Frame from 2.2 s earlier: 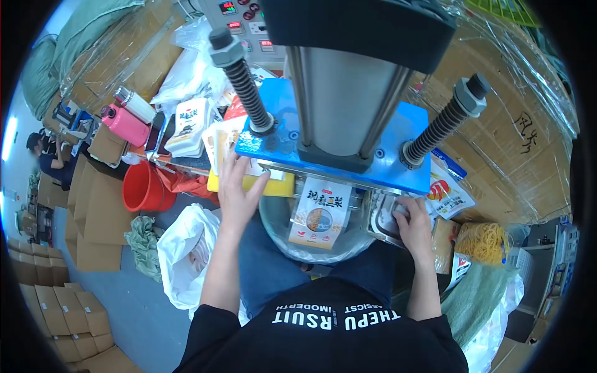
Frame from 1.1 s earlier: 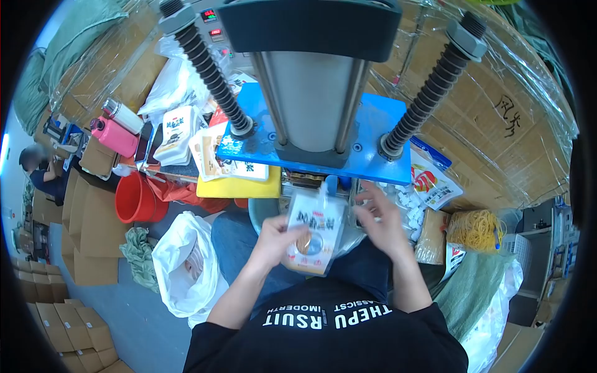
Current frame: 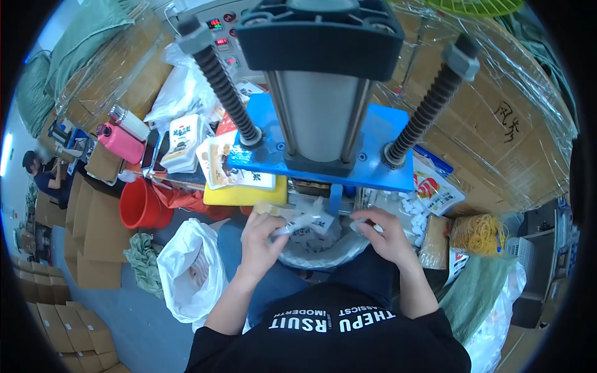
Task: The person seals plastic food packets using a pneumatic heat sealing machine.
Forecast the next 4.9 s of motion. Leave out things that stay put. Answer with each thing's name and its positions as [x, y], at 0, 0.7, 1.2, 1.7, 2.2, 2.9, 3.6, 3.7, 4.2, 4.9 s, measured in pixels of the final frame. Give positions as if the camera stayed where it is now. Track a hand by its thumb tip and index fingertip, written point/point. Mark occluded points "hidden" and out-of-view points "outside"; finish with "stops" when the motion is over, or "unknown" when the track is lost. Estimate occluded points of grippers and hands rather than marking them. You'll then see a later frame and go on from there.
printed plastic pouch: [287, 223] [317, 218] [315, 217] hidden hidden hidden hidden hidden hidden hidden
printed plastic pouch: [243, 170] [243, 170] [253, 194] [312, 235] [315, 224] [315, 216] hidden hidden hidden hidden
printed plastic pouch: hidden hidden hidden [241, 169] [241, 169] [254, 196] [320, 255] [317, 238] [316, 217] hidden
printed plastic pouch: hidden hidden hidden hidden hidden hidden [247, 178] [247, 178] [248, 182] [308, 229]
small white plastic spout: hidden hidden hidden [353, 225] [320, 186] hidden hidden hidden hidden hidden
small white plastic spout: hidden hidden hidden hidden hidden hidden [336, 220] [325, 194] hidden hidden
small white plastic spout: hidden hidden hidden hidden hidden hidden hidden hidden [387, 207] [353, 226]
left hand: [285, 232]/[283, 227] [307, 206]/[310, 206] [257, 217]/[257, 199] [303, 243]/[303, 233] [310, 212]/[313, 211] [255, 217]/[257, 201] [317, 248]/[320, 246] [314, 227]/[316, 224] [262, 187]/[250, 171] [294, 234]/[295, 224]
right hand: [360, 227]/[355, 217] [375, 226]/[374, 211] [387, 203]/[386, 198] [354, 227]/[350, 207] [382, 199]/[384, 185] [394, 206]/[394, 196] [342, 229]/[338, 212] [362, 222]/[361, 205] [387, 216]/[385, 207] [360, 225]/[355, 213]

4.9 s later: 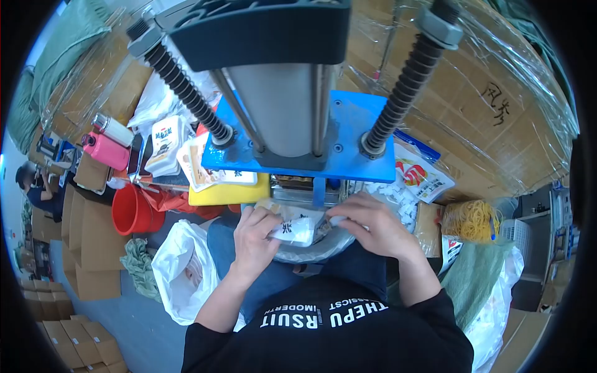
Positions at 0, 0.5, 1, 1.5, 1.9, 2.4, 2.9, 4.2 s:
printed plastic pouch: [291, 225] [314, 247] [307, 231] [301, 214] [301, 214] hidden hidden hidden
printed plastic pouch: [226, 168] [226, 168] [226, 168] [226, 168] [238, 192] [307, 244] [302, 218] hidden
printed plastic pouch: hidden hidden hidden hidden hidden [223, 169] [223, 169] [302, 233]
small white plastic spout: [336, 220] [329, 227] [311, 189] hidden hidden hidden hidden hidden
left hand: [278, 230]/[278, 221] [311, 254]/[309, 252] [303, 229]/[306, 226] [277, 197]/[273, 193] [235, 207]/[237, 196] [298, 248]/[296, 244] [297, 204]/[300, 200] [297, 219]/[301, 216]
right hand: [344, 219]/[337, 207] [331, 234]/[321, 220] [348, 211]/[346, 186] [380, 211]/[378, 201] [378, 203]/[375, 192] [325, 230]/[320, 221] [379, 208]/[381, 196] [349, 212]/[348, 191]

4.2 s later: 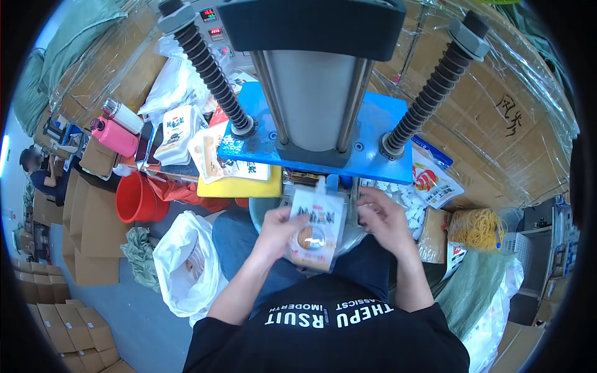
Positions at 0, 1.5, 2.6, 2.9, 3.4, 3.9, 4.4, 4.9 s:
printed plastic pouch: [236, 162] [316, 236] [310, 204] hidden hidden hidden hidden hidden
printed plastic pouch: hidden [236, 161] [286, 217] [318, 250] [320, 247] [312, 208] [312, 208] hidden
printed plastic pouch: hidden hidden [237, 163] [237, 163] [237, 163] [237, 163] [245, 171] [324, 240]
small white plastic spout: hidden hidden [355, 214] [334, 226] [332, 212] hidden hidden hidden
left hand: [308, 217]/[312, 213] [310, 224]/[314, 223] [289, 228]/[286, 219] [314, 248]/[315, 245] [313, 240]/[317, 237] [299, 196]/[301, 195] [247, 192]/[245, 184] [313, 246]/[311, 237]
right hand: [360, 213]/[361, 191] [351, 212]/[353, 189] [358, 215]/[356, 193] [335, 227]/[331, 216] [341, 221]/[339, 198] [383, 205]/[386, 193] [393, 198]/[396, 187] [343, 222]/[340, 207]

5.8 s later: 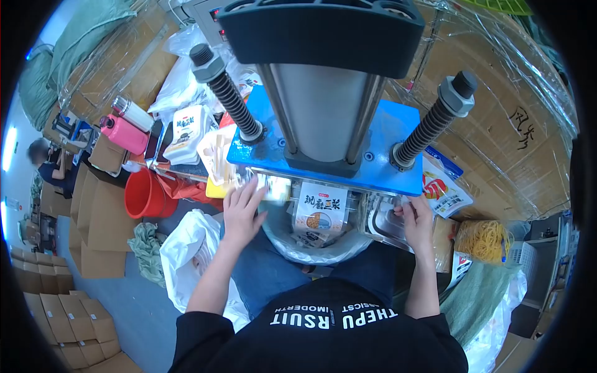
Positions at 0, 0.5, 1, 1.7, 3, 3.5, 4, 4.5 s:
printed plastic pouch: [257, 186] [312, 232] [338, 247] [359, 222] [231, 245] hidden hidden hidden
printed plastic pouch: hidden [250, 167] [250, 167] [250, 167] [250, 167] [252, 183] [318, 231] [319, 235]
small white plastic spout: hidden hidden hidden hidden hidden hidden [365, 236] [329, 190]
left hand: [262, 208]/[264, 191] [306, 240]/[307, 230] [327, 251]/[327, 247] [357, 219]/[354, 217] [227, 246]/[230, 247] [249, 207]/[250, 193] [303, 240]/[305, 234] [312, 226]/[315, 223]
right hand: [405, 204]/[403, 190] [353, 227]/[351, 213] [354, 229]/[349, 218] [394, 211]/[391, 203] [302, 234]/[296, 232] [418, 222]/[419, 208] [371, 230]/[366, 223] [384, 216]/[381, 206]

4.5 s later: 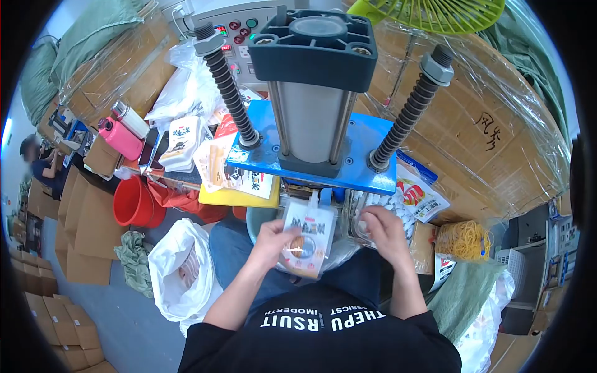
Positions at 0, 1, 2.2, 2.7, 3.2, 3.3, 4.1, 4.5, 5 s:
printed plastic pouch: [306, 239] [307, 220] hidden hidden hidden hidden hidden hidden hidden
printed plastic pouch: [243, 175] [261, 202] [314, 256] [305, 224] [306, 217] [306, 217] hidden hidden hidden
printed plastic pouch: hidden hidden [238, 168] [238, 168] [246, 184] [259, 204] [314, 256] [309, 220] [306, 221]
printed plastic pouch: hidden hidden hidden hidden hidden [240, 173] [240, 173] [240, 173] [248, 196]
small white plastic spout: hidden [354, 230] [337, 226] hidden hidden hidden hidden hidden hidden
small white plastic spout: hidden hidden hidden hidden hidden [351, 226] [328, 225] hidden hidden
left hand: [299, 230]/[302, 228] [257, 217]/[253, 213] [310, 254]/[311, 255] [296, 209]/[299, 208] [244, 203]/[244, 198] [258, 215]/[254, 210] [307, 247]/[309, 247] [301, 207]/[305, 206] [246, 216]/[246, 202]
right hand: [366, 219]/[363, 210] [358, 227]/[354, 222] [337, 234]/[334, 219] [368, 199]/[368, 187] [369, 213]/[365, 208] [357, 224]/[352, 216] [336, 234]/[335, 215] [373, 231]/[371, 220] [383, 210]/[381, 201]

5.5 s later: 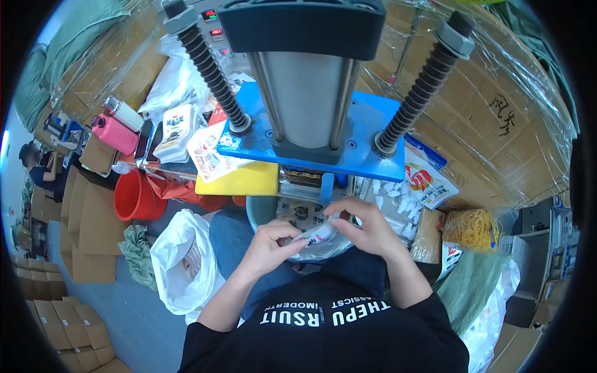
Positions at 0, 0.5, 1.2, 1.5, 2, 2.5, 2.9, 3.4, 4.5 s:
printed plastic pouch: [315, 240] [318, 246] [309, 207] [309, 207] hidden hidden hidden hidden hidden
printed plastic pouch: hidden hidden hidden [237, 172] [317, 239] [308, 212] [306, 206] [306, 206] hidden
printed plastic pouch: hidden hidden hidden hidden hidden hidden hidden [230, 165] [312, 246]
left hand: [303, 243]/[302, 236] [311, 242]/[314, 240] [252, 189]/[242, 165] [241, 187]/[239, 184] [302, 243]/[300, 239] [296, 196]/[299, 194] [228, 153]/[220, 137] [249, 173]/[241, 152] [307, 239]/[310, 235]
right hand: [331, 226]/[326, 215] [333, 221]/[328, 205] [383, 200]/[389, 183] [370, 202]/[371, 195] [336, 224]/[329, 214] [396, 212]/[398, 191] [388, 205]/[390, 191] [391, 194]/[391, 187] [340, 214]/[336, 197]

